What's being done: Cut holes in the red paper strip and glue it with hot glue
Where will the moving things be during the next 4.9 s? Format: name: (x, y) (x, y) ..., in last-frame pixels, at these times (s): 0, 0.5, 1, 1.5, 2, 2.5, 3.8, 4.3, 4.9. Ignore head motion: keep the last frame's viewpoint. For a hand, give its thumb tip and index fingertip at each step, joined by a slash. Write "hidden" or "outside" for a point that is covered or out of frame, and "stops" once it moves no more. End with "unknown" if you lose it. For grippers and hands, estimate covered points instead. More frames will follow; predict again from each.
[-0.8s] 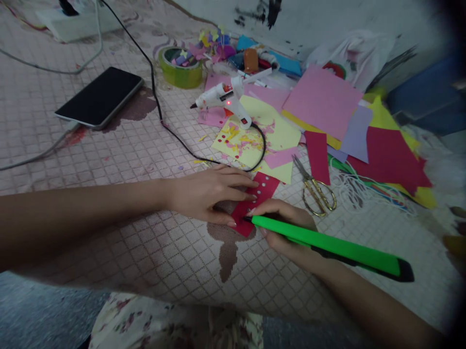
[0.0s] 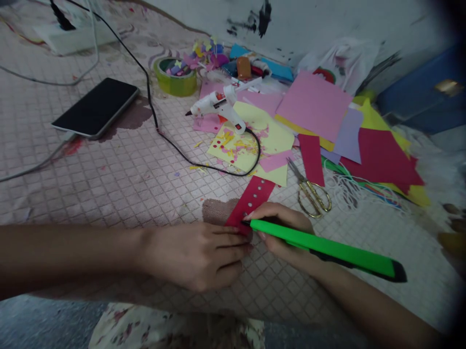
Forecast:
green and black utility knife: (325, 248) (323, 249) (325, 255) (328, 252) (328, 254) (326, 262) (329, 258) (327, 267) (331, 260)

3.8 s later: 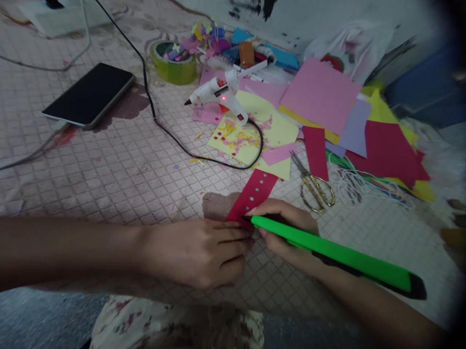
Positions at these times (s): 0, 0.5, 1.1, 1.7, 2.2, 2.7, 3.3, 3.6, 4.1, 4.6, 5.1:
green and black utility knife: (333, 253) (331, 262) (335, 255) (333, 259) (338, 255) (336, 255) (339, 255) (337, 255) (340, 257) (337, 257) (335, 264)

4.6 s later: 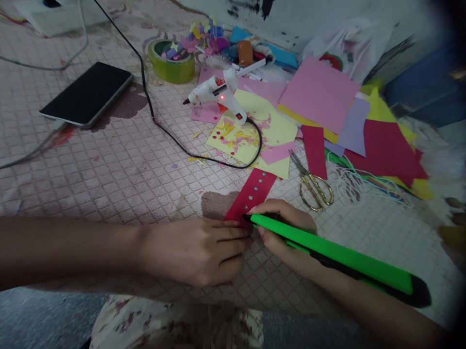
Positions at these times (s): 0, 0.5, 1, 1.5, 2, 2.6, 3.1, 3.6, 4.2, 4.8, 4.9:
green and black utility knife: (335, 255) (332, 262) (356, 210) (360, 203) (358, 203) (356, 202) (351, 199) (346, 198) (358, 225) (355, 238) (355, 239)
red paper strip with holes: (249, 201) (249, 201) (249, 201) (248, 202) (249, 203) (252, 203) (267, 212) (236, 200) (229, 200) stops
left hand: (240, 268)/(236, 260) (240, 269)/(235, 260) (235, 206)/(244, 203) (254, 192)/(264, 183) (236, 243)/(260, 223) (250, 184)/(257, 175) (266, 210)/(272, 203) (225, 263)/(235, 197) (240, 259)/(257, 225) (239, 268)/(260, 227) (239, 269)/(260, 227)
right hand: (261, 223)/(252, 217) (257, 226)/(248, 221) (293, 195)/(293, 186) (302, 189)/(301, 179) (299, 189)/(299, 180) (302, 192)/(300, 182) (303, 192)/(305, 180) (302, 191)/(304, 182) (282, 208)/(279, 200) (280, 214)/(273, 214) (279, 214)/(272, 214)

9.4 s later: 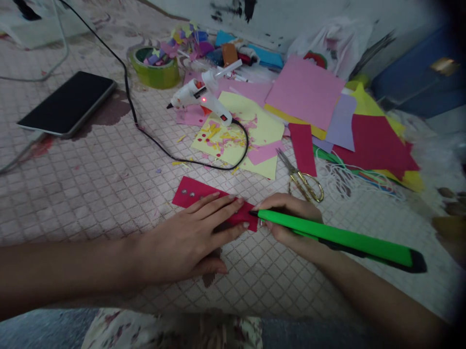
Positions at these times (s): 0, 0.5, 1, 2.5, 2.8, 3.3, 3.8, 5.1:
green and black utility knife: (338, 238) (336, 241) (340, 241) (343, 247) (342, 247) (347, 249) stops

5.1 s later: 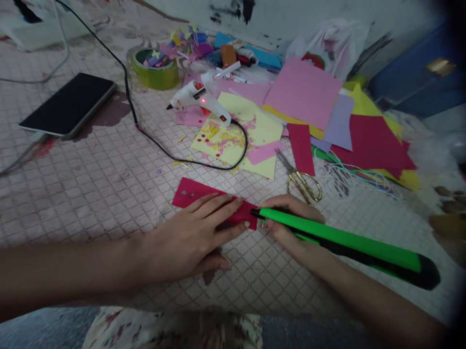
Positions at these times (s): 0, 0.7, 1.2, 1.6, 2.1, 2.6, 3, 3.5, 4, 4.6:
green and black utility knife: (344, 243) (341, 245) (343, 221) (340, 216) (359, 222) (344, 223) (338, 242) (331, 243) (328, 242) (327, 243)
red paper strip with holes: (215, 203) (215, 203) (217, 202) (219, 204) (215, 198) (218, 254) stops
left hand: (229, 266)/(248, 226) (230, 266)/(248, 226) (230, 246)/(244, 214) (223, 217)/(219, 196) (211, 190)/(213, 189) (218, 229)/(223, 234) (218, 259)/(240, 253) (220, 265)/(241, 253) (222, 261)/(243, 255) (224, 261)/(241, 254)
right hand: (268, 215)/(262, 214) (266, 217)/(259, 215) (274, 206)/(271, 200) (272, 203)/(269, 197) (288, 197)/(286, 190) (271, 204)/(269, 197) (264, 213)/(258, 210) (260, 216)/(253, 212) (260, 218)/(251, 211) (259, 220)/(250, 212)

